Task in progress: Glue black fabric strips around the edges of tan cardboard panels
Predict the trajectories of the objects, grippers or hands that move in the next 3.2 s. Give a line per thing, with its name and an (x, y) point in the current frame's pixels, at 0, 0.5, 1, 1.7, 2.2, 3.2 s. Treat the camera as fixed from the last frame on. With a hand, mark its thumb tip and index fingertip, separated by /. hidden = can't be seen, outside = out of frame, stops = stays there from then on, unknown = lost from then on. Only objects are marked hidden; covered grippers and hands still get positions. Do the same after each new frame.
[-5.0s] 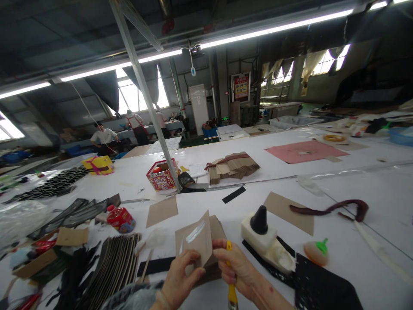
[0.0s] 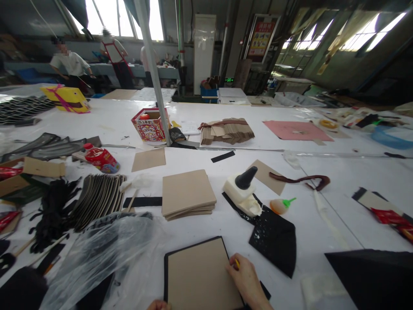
yellow-handled glue brush: (238, 264) (237, 264) (239, 264) (237, 264) (233, 264) (254, 299)
right hand: (231, 267)/(229, 268) (230, 265)/(230, 268) (229, 263)/(230, 268) (231, 266)/(230, 268) (232, 266)/(230, 263) outside/(223, 301)

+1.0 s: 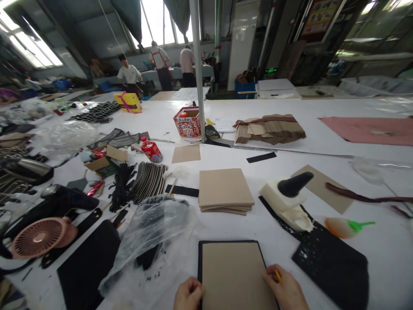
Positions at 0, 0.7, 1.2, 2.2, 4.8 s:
yellow-handled glue brush: (278, 276) (276, 276) (271, 274) outside (273, 254)
tan cardboard panel: (225, 187) (225, 187) (225, 187) (225, 187) (248, 191)
right hand: (266, 272)/(266, 277) (268, 275)/(267, 277) (269, 275)/(268, 272) outside/(259, 306) (266, 211)/(270, 221)

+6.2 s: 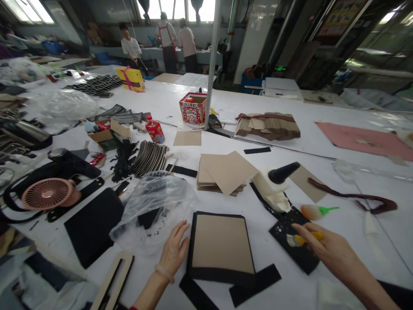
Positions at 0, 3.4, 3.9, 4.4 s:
yellow-handled glue brush: hidden hidden (268, 251) (251, 223)
black fabric strip: hidden hidden (225, 232) (221, 222)

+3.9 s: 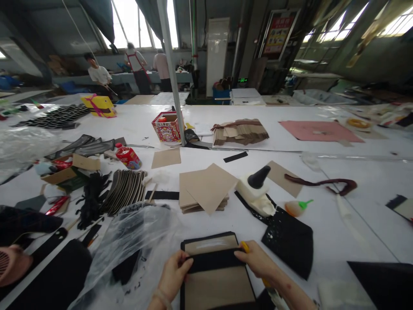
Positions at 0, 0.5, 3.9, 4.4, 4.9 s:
yellow-handled glue brush: (259, 270) (240, 239) hidden hidden (258, 280)
black fabric strip: (214, 260) (211, 247) (211, 246) hidden hidden
left hand: (194, 258)/(189, 263) (188, 245)/(186, 255) unknown
right hand: (236, 252)/(239, 256) (233, 240)/(237, 245) unknown

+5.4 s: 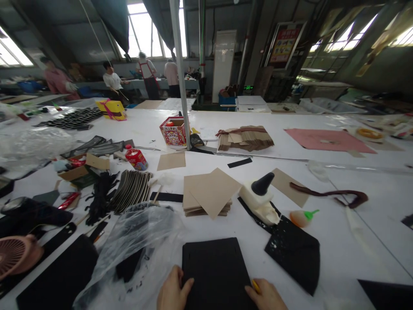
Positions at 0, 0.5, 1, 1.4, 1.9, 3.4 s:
yellow-handled glue brush: (256, 287) (248, 229) (242, 187) (238, 195) (220, 172) (221, 179)
black fabric sheet: (216, 276) (221, 242) hidden hidden hidden hidden
left hand: (187, 278)/(185, 280) (200, 240)/(202, 220) (200, 213)/(206, 213) (203, 212)/(203, 205) (203, 209)/(204, 205) unknown

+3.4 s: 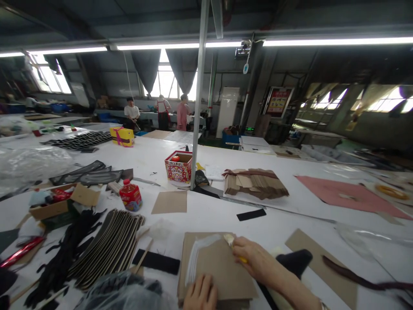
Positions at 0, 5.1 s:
yellow-handled glue brush: (239, 252) outside
tan cardboard panel: (221, 265) outside
right hand: (238, 258)/(238, 265) outside

